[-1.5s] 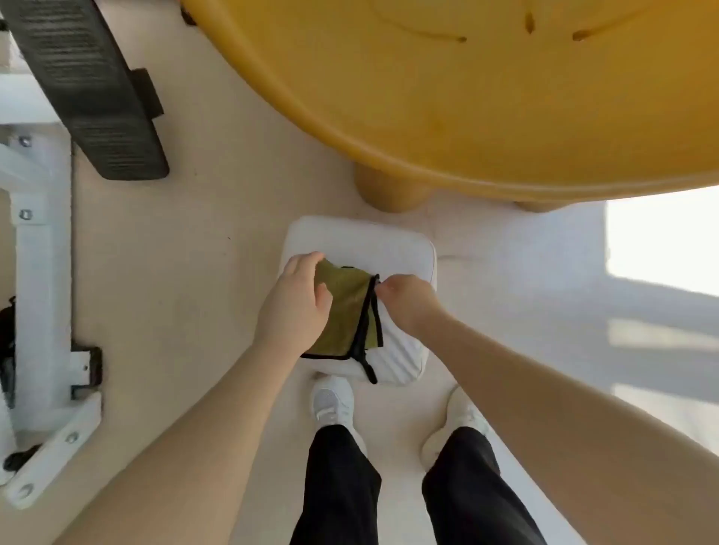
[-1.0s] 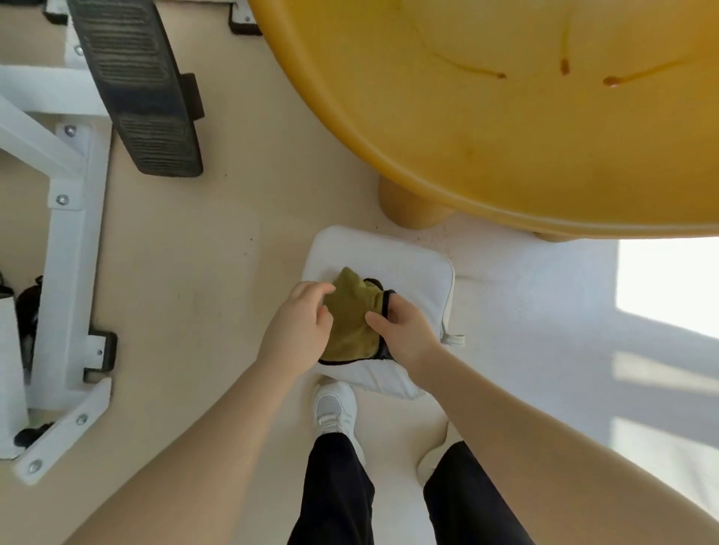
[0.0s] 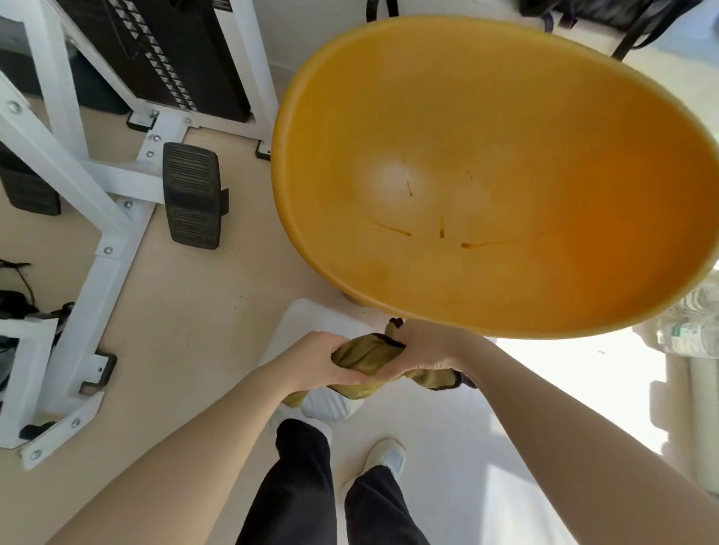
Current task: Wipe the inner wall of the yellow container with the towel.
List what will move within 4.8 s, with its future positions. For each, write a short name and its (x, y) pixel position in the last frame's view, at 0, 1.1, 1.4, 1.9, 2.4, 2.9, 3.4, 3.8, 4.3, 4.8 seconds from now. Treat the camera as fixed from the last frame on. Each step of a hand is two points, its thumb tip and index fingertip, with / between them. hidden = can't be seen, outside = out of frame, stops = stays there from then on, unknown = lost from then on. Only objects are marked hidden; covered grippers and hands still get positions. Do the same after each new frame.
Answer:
olive green towel with black trim: (371, 362) (357, 161) (363, 132) (384, 65) (340, 67) (355, 67) (318, 91) (306, 124) (343, 91) (305, 128)
left hand: (366, 377)/(350, 373) (349, 136)/(355, 146) (355, 103)/(365, 100) (320, 69)/(312, 33) (309, 59)/(308, 35) (308, 58)/(307, 36) (305, 65)/(310, 37) stops
right hand: (371, 377)/(400, 370) (337, 135)/(330, 140) (350, 128)/(345, 87) (387, 48)/(414, 36) (336, 60)/(365, 35) (356, 51)/(382, 35) (319, 74)/(335, 57) (301, 106)/(312, 86) (346, 69)/(363, 63) (301, 109)/(311, 92)

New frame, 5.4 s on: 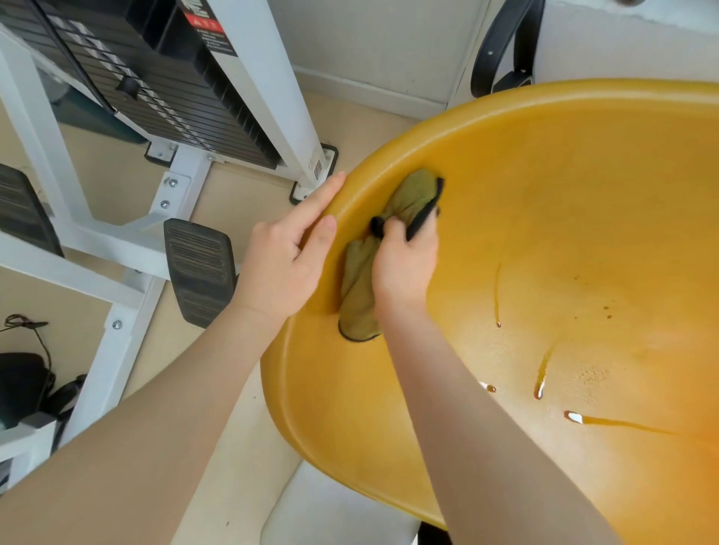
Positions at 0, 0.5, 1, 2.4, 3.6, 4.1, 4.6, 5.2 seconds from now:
olive green towel with black trim: (385, 249) (351, 315) (398, 246) (310, 372) (356, 288) (314, 385) (328, 389) (342, 406)
left hand: (329, 214)/(331, 163) (304, 281)/(275, 240) (286, 307)/(282, 270) (283, 343)/(281, 301) (262, 327)/(278, 296) (264, 324)/(257, 290) (284, 348)/(285, 335) (285, 348)/(284, 335)
right hand: (393, 221)/(425, 187) (342, 277)/(363, 233) (407, 219)/(432, 184) (303, 347)/(322, 292) (360, 258)/(379, 220) (301, 358)/(323, 309) (321, 358)/(342, 313) (318, 405)/(329, 348)

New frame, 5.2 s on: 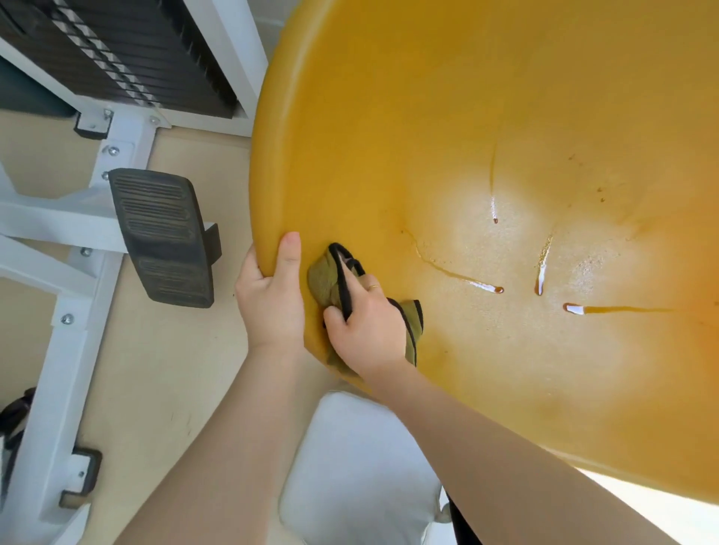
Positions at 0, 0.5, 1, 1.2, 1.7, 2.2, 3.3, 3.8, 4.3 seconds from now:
olive green towel with black trim: (357, 306) (422, 371) (461, 384) (429, 365) (429, 337) (433, 332) (352, 275) (400, 166) (318, 229)
left hand: (285, 228)/(280, 222) (313, 273)/(300, 275) (313, 277)/(293, 277) (308, 280)/(286, 273) (308, 281)/(290, 276) (307, 280)/(289, 275) (309, 282)/(293, 278) (311, 283)/(290, 281) (311, 290)/(299, 280)
right hand: (330, 306)/(332, 248) (393, 366)/(380, 319) (429, 379)/(417, 334) (394, 357)/(386, 309) (403, 336)/(386, 290) (401, 320)/(396, 274) (331, 257)/(335, 196) (403, 118)/(425, 88) (311, 204)/(311, 186)

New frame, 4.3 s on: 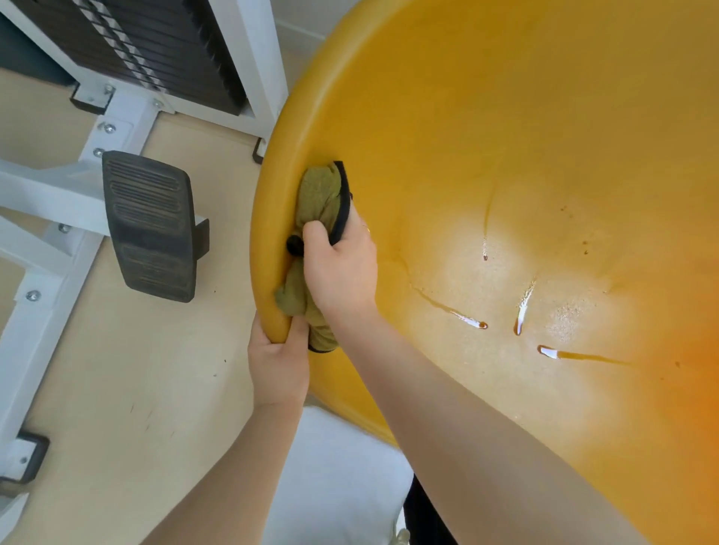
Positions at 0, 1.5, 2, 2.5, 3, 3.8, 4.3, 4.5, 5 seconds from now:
olive green towel with black trim: (316, 253) (457, 139) (427, 95) (590, 88) (474, 96) (508, 124) (536, 118) (476, 160) (435, 244)
left hand: (300, 308)/(289, 296) (327, 96)/(302, 49) (322, 104)/(292, 59) (379, 124)/(320, 28) (374, 157)/(342, 47) (401, 338)/(356, 251) (405, 333)/(361, 249) (402, 333)/(362, 249) (396, 327)/(361, 255)
right hand: (313, 229)/(315, 209) (469, 112)/(506, 88) (396, 98)/(436, 24) (582, 97)/(636, 17) (455, 107)/(480, 19) (497, 137)/(505, 60) (533, 127)/(527, 48) (452, 169)/(442, 103) (402, 261)/(366, 228)

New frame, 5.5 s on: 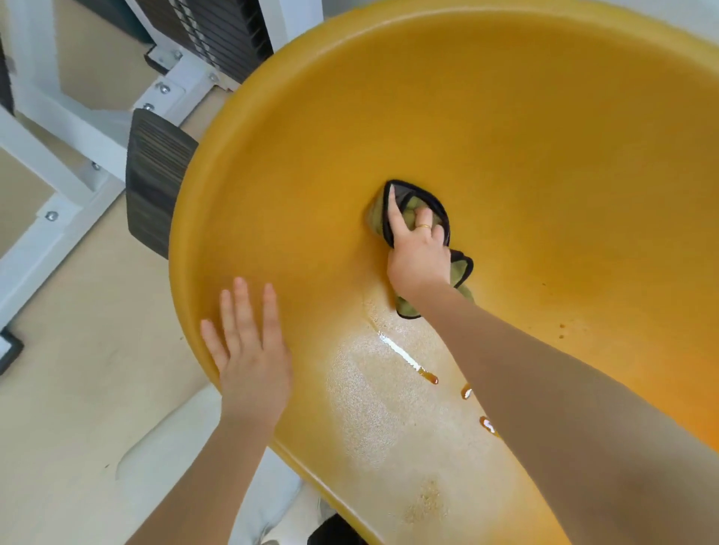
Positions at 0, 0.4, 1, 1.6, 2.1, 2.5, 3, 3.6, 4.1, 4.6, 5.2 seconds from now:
olive green towel with black trim: (419, 245) (354, 326) (392, 279) (431, 277) (372, 325) (499, 246) (490, 279) (544, 216) (504, 266) (626, 158) (651, 167)
left hand: (266, 332)/(256, 280) (242, 358)/(167, 361) (269, 359)/(202, 356) (271, 359)/(202, 356) (272, 361)/(198, 359) (338, 356)/(317, 300) (353, 359)/(347, 276) (338, 320)/(363, 255) (371, 280)/(399, 210) (422, 206)/(473, 139) (463, 205)/(541, 123)
right hand: (411, 251)/(390, 187) (324, 346)/(275, 310) (377, 286)/(357, 226) (434, 267)/(407, 216) (340, 336)/(294, 300) (493, 253)/(453, 224) (465, 291)/(426, 257) (528, 240)/(499, 177) (478, 271)/(444, 228) (617, 164)/(611, 65) (669, 180)/(691, 97)

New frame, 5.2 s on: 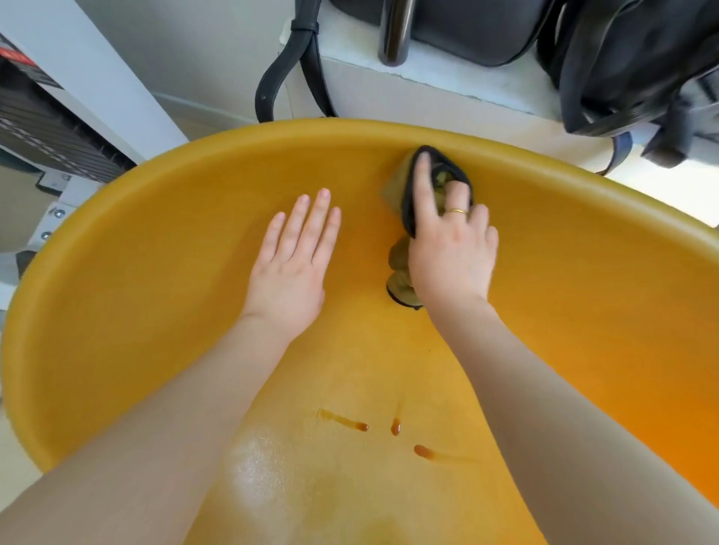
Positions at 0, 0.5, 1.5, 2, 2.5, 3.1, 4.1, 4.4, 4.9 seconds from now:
olive green towel with black trim: (425, 219) (409, 221) (423, 315) (358, 401) (318, 465) (318, 433) (301, 489) (342, 512) (365, 520)
left hand: (306, 279)/(329, 204) (310, 254)/(327, 193) (252, 433)/(261, 386) (247, 437)/(251, 396) (227, 513)/(234, 479) (213, 504)/(210, 461) (237, 497)/(236, 460) (266, 494)/(270, 450) (271, 486)/(270, 449)
right hand: (439, 227)/(431, 158) (397, 221)/(399, 158) (397, 305)/(361, 267) (313, 392)/(295, 358) (281, 502)/(273, 466) (267, 437)/(254, 409) (299, 461)/(296, 424) (322, 480)/(311, 443) (328, 484)/(327, 444)

